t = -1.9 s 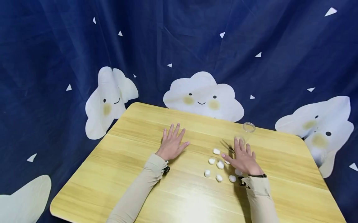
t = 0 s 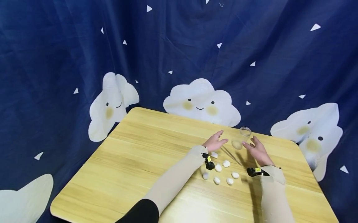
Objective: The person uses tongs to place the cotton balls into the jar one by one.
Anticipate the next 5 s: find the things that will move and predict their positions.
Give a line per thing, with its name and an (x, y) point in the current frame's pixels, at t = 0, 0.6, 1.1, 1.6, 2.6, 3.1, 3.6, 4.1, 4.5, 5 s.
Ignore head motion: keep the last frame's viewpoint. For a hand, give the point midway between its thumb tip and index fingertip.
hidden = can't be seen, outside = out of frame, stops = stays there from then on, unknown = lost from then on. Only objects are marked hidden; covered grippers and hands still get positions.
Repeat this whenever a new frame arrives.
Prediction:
clear plastic jar: (241, 138) (241, 138) (242, 137) (241, 137) (229, 133) (217, 129) (204, 129) (197, 130) (193, 130) (187, 130)
left hand: (225, 134) (232, 139) (236, 139) (237, 140) (224, 135) (212, 131) (200, 131) (192, 132) (189, 132) (182, 133)
right hand: (249, 139) (244, 139) (244, 140) (244, 140) (231, 136) (219, 133) (206, 133) (200, 133) (196, 134) (190, 136)

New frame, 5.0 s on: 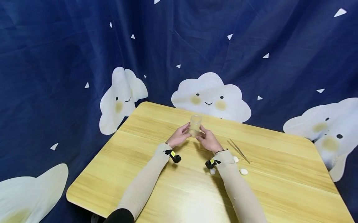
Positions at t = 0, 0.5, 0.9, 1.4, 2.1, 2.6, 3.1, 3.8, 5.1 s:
clear plastic jar: (195, 125) (188, 126) (186, 126) stops
left hand: (190, 128) (184, 129) (182, 130) (181, 128) (184, 128) stops
right hand: (197, 131) (191, 131) (188, 132) (186, 132) (186, 133) (193, 132) (222, 131) (243, 139) (240, 157)

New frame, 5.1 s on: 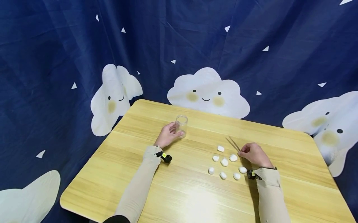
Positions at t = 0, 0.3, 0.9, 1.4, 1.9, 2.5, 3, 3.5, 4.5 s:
metal tongs: (237, 148) (237, 147) (242, 144) (241, 141) (240, 138) (238, 146) (237, 149) (237, 150) (235, 152)
right hand: (239, 155) (240, 155) (245, 151) (244, 145) (241, 141) (238, 149) (237, 151) (236, 153) (234, 155)

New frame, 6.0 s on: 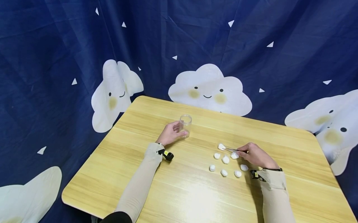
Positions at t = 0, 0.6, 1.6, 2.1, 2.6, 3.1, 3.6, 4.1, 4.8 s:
metal tongs: (236, 151) (236, 150) (232, 146) (230, 141) (226, 134) (223, 127) (218, 121) (211, 117) (202, 118)
white cotton ball: (222, 147) (221, 146) (217, 143) (215, 138) (211, 131) (208, 125) (203, 119) (196, 116) (189, 116)
right hand: (235, 153) (235, 153) (232, 151) (230, 145) (226, 137) (223, 131) (218, 125) (211, 121) (203, 122)

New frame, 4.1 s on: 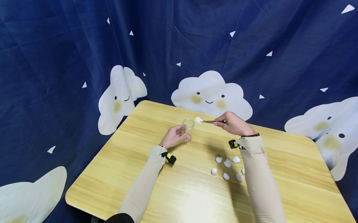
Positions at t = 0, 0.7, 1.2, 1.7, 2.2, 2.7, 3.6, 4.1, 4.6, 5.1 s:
metal tongs: (213, 121) (205, 122) (203, 123) (202, 123) (202, 124) (201, 124) (200, 124) (200, 124) (206, 126) (217, 131)
white cotton ball: (199, 120) (191, 120) (190, 122) (189, 122) (188, 122) (188, 123) hidden hidden hidden hidden
right hand: (213, 125) (206, 126) (204, 126) (202, 127) (202, 127) (201, 127) (201, 127) (201, 128) (209, 131) (219, 137)

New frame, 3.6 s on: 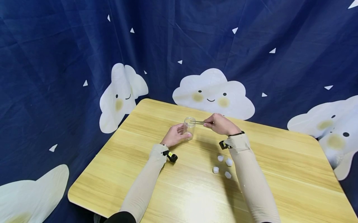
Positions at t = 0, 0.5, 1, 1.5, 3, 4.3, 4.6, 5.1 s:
metal tongs: (202, 123) (202, 123) (208, 124) (218, 130) (248, 150) (254, 164) stops
right hand: (203, 126) (202, 126) (211, 130) (220, 136) (248, 155) (253, 168) stops

